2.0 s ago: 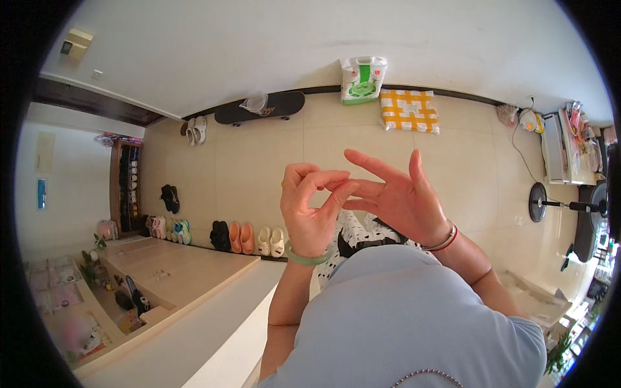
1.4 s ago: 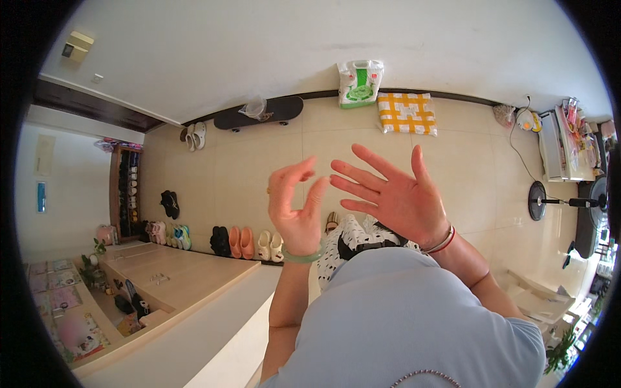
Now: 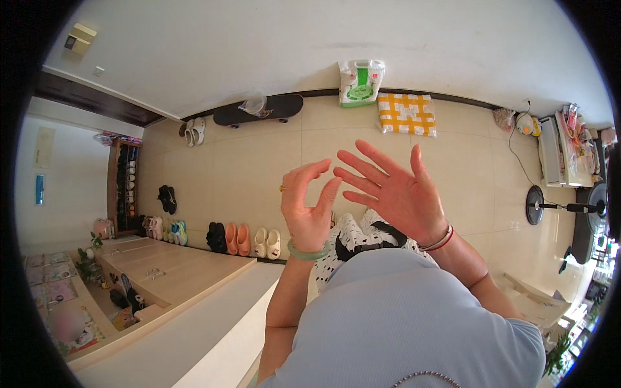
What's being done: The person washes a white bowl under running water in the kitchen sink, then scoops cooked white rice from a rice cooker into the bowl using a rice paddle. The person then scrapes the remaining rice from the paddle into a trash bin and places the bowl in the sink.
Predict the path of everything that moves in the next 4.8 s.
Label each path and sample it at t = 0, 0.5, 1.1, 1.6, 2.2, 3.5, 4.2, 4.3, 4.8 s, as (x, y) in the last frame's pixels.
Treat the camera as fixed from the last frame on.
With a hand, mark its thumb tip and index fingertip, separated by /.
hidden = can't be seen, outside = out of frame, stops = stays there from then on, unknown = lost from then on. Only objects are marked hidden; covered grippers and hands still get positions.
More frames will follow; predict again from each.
left hand: (339, 180)/(325, 163) (330, 172)/(332, 166) (335, 178)/(339, 175) (328, 180)/(329, 184) (348, 179)/(348, 179) (211, 175)/(215, 175) (199, 161)/(203, 158) (195, 160)/(202, 156) (178, 146)/(199, 125)
right hand: (422, 142)/(358, 141) (424, 142)/(361, 138) (413, 141)/(357, 143) (406, 146)/(355, 152) (399, 144)/(362, 161) (212, 140)/(201, 161) (198, 121)/(189, 143) (203, 112)/(193, 134) (224, 74)/(203, 100)

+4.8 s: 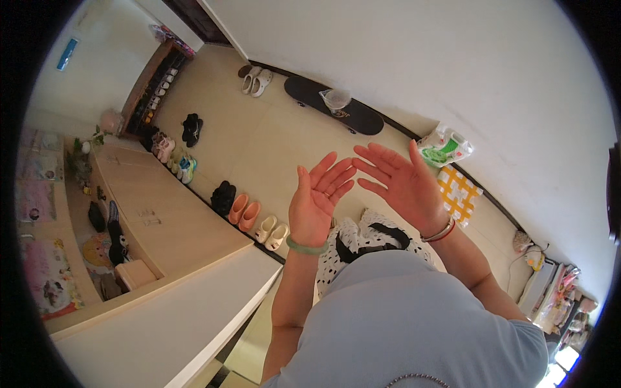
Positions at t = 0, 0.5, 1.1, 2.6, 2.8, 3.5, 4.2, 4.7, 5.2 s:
left hand: (297, 168)/(335, 155) (331, 159)/(354, 145) (397, 204)/(397, 170) (381, 191)/(387, 181) (378, 192)/(384, 182) (361, 185)/(373, 176) (373, 187)/(380, 177) (368, 180)/(379, 171) (361, 167)/(363, 159)
right hand: (416, 141)/(369, 143) (431, 134)/(387, 133) (399, 143)/(371, 145) (463, 145)/(446, 200) (473, 156)/(442, 209) (447, 220)/(420, 237) (467, 151)/(453, 203) (460, 200)/(427, 222) (485, 151)/(456, 201)

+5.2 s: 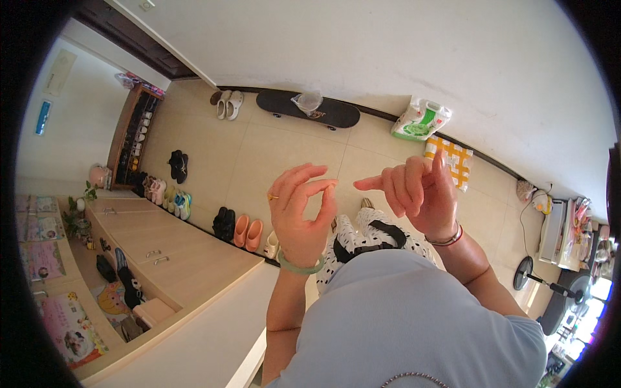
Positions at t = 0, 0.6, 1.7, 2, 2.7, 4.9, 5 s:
left hand: (331, 190)/(329, 183) (340, 186)/(341, 179) (329, 178)/(312, 153) (334, 175)/(320, 164) (306, 187)/(290, 173) (293, 186)/(279, 175) (291, 183)/(275, 171)
right hand: (445, 145)/(423, 202) (431, 157)/(401, 209) (412, 123)/(353, 122) (399, 127)/(332, 135) (376, 121)/(313, 136) (363, 125)/(303, 140) (362, 125)/(303, 140)

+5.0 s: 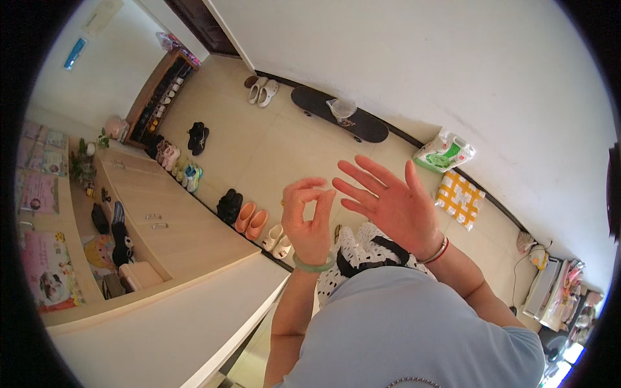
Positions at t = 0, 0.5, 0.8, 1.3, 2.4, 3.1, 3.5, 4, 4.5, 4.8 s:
left hand: (333, 192)/(322, 178) (342, 187)/(335, 175) (338, 190)/(325, 163) (360, 196)/(341, 158) (255, 206)/(265, 182) (341, 189)/(323, 156) (372, 177)/(368, 150) (406, 182)/(382, 140) (324, 179)/(284, 158) (305, 245)/(278, 222)
right hand: (413, 158)/(356, 157) (405, 160)/(346, 165) (404, 158)/(346, 165) (392, 161)/(338, 174) (279, 246)/(253, 217) (314, 185)/(303, 144) (355, 123)/(349, 143) (383, 95)/(339, 104) (344, 128)/(301, 154) (265, 212)/(240, 240)

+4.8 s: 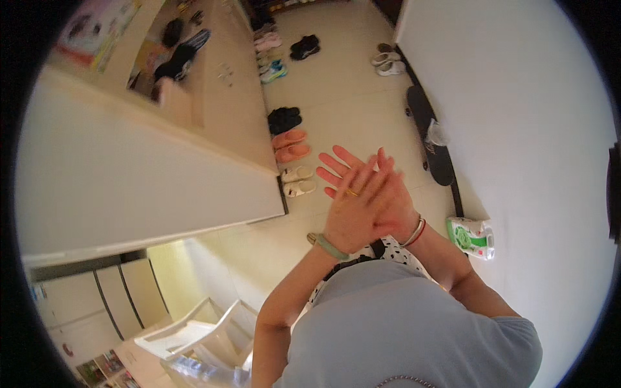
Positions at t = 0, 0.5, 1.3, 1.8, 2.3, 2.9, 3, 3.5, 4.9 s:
left hand: (387, 207)/(386, 169) (210, 249)/(192, 232) (135, 287)/(134, 278) (114, 290)/(117, 281) (98, 257)/(96, 254) (86, 230)/(84, 227) (86, 225)/(85, 222) (86, 207)/(85, 203) (86, 138)/(85, 135)
right hand: (393, 153)/(339, 151) (213, 224)/(201, 247) (131, 265)/(136, 285) (110, 267)/(116, 283) (94, 249)/(97, 260) (84, 222)/(84, 231) (85, 217)/(83, 225) (84, 200)/(84, 205) (85, 132)/(85, 137)

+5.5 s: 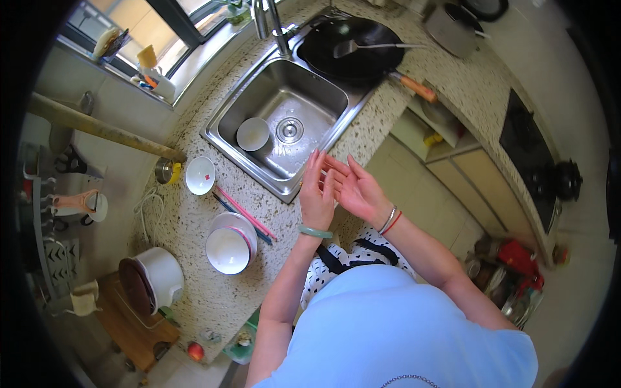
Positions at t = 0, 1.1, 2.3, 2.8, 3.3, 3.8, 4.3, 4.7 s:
left hand: (332, 174)/(323, 154) (270, 114)/(277, 109) (270, 109)/(273, 106) (276, 88)/(275, 90) (292, 86)/(279, 92) (293, 92)/(278, 91) (290, 92)/(278, 94) (276, 98)/(266, 97)
right hand: (351, 156)/(325, 158) (311, 29)/(306, 45) (303, 30)/(300, 36) (279, 79)/(272, 89) (278, 81)/(274, 98) (278, 83)/(269, 97) (275, 83)/(267, 97) (273, 101)/(268, 106)

